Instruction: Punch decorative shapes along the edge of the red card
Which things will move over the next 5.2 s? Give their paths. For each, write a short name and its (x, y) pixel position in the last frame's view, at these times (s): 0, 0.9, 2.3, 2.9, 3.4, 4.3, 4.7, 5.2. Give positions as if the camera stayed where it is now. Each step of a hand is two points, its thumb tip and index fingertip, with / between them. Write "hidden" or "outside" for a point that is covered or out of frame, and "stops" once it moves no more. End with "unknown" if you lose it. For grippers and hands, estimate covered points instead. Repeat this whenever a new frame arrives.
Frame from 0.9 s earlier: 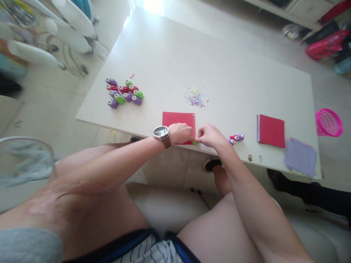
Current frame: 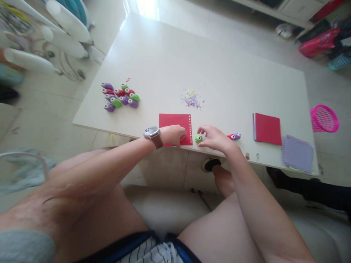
red card: (175, 129) (176, 129) (178, 128) (178, 128) (178, 128) (178, 127) (178, 128) (179, 142)
green craft punch: (199, 138) (203, 138) (195, 127) hidden hidden (129, 109) stops
red craft punch: (231, 137) (231, 137) (231, 137) (231, 137) (231, 137) (230, 135) (220, 132) (204, 134)
left hand: (178, 146)/(179, 143) (178, 145)/(180, 142) (195, 135)/(197, 127) (150, 115)/(156, 114) (146, 115)/(150, 116) (183, 135)/(183, 134) (182, 139)/(188, 136) (183, 131)/(184, 125)
right hand: (199, 144)/(198, 136) (205, 141)/(197, 141) (192, 132)/(198, 126) (193, 132)/(193, 129) (192, 133)/(192, 131) (229, 138)/(230, 136) (222, 134)/(219, 132) (206, 135)/(203, 135)

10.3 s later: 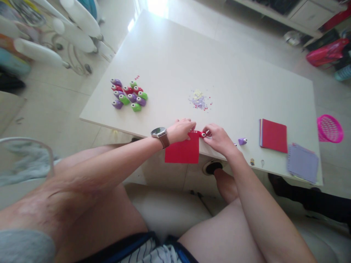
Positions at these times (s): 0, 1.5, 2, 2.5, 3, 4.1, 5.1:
right hand: (205, 137)/(203, 136) (204, 136)/(203, 136) (204, 136)/(203, 136) (206, 136)/(204, 136) (205, 136)/(204, 135) (203, 136)/(203, 136) (200, 131)/(202, 130)

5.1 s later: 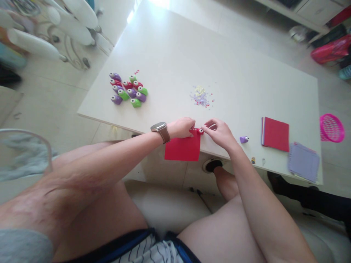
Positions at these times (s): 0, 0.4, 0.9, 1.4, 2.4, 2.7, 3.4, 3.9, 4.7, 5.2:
red card: (183, 145) (182, 145) (183, 143) (183, 144) (176, 140) (176, 140) (174, 134) stops
red craft punch: (200, 131) (200, 131) (200, 131) (202, 131) (212, 130) stops
left hand: (191, 134)/(192, 131) (201, 128)/(193, 130) (198, 129)/(192, 129) (190, 127)/(190, 130) (185, 131)/(185, 128) (185, 131)/(186, 127) (189, 124)/(192, 123) (192, 127)/(193, 128) (167, 85)/(166, 87) (134, 48)/(132, 64)
right hand: (201, 128)/(204, 128) (199, 128)/(205, 130) (198, 130)/(205, 132) (203, 132)/(205, 127) (208, 132)/(205, 129) (203, 133)/(199, 132) (206, 130)/(201, 126) (208, 130)/(203, 127) stops

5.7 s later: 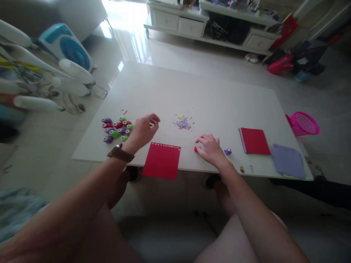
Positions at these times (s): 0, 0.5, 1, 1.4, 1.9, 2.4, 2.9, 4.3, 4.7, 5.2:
red card: (162, 161) (162, 161) (175, 156) (176, 157) (176, 157) (176, 157) (176, 157) (176, 161) stops
red craft punch: (196, 149) (198, 149) (195, 149) (191, 142) (152, 136) (144, 134) (135, 132) stops
purple craft punch: hidden hidden hidden hidden (215, 158) (215, 158) (212, 154) (196, 149) stops
left hand: (156, 124)/(160, 123) (179, 158)/(179, 160) (187, 157)/(191, 154) (188, 144)/(191, 143) (153, 135)/(152, 136) (141, 135)/(144, 135) (171, 143)/(171, 139) (180, 147)/(183, 146) stops
right hand: (198, 146)/(196, 145) (205, 152)/(200, 147) (195, 151)/(194, 150) (191, 146)/(190, 144) (186, 151)/(179, 144) (186, 154)/(181, 153) (211, 157)/(205, 153) (199, 151)/(194, 148) stops

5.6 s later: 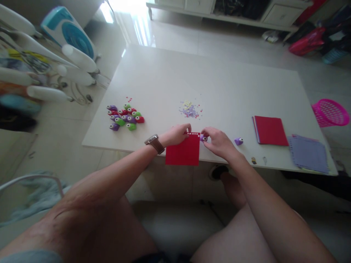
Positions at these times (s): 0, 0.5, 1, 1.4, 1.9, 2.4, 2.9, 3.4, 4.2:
left hand: (186, 135)/(190, 134) (186, 135)/(190, 133) (186, 136)/(191, 134) (188, 139)/(191, 135) (188, 140)/(191, 140) (188, 140)/(191, 140) (199, 137)/(192, 140) (201, 138)/(192, 138) (189, 146)/(190, 140)
right hand: (206, 141)/(201, 138) (205, 140)/(203, 140) (202, 142)/(200, 143) (201, 142)/(198, 143) (203, 142)/(200, 142) (200, 142)/(198, 140) (197, 140)/(202, 140) (199, 143)/(203, 139) (205, 139)/(203, 138)

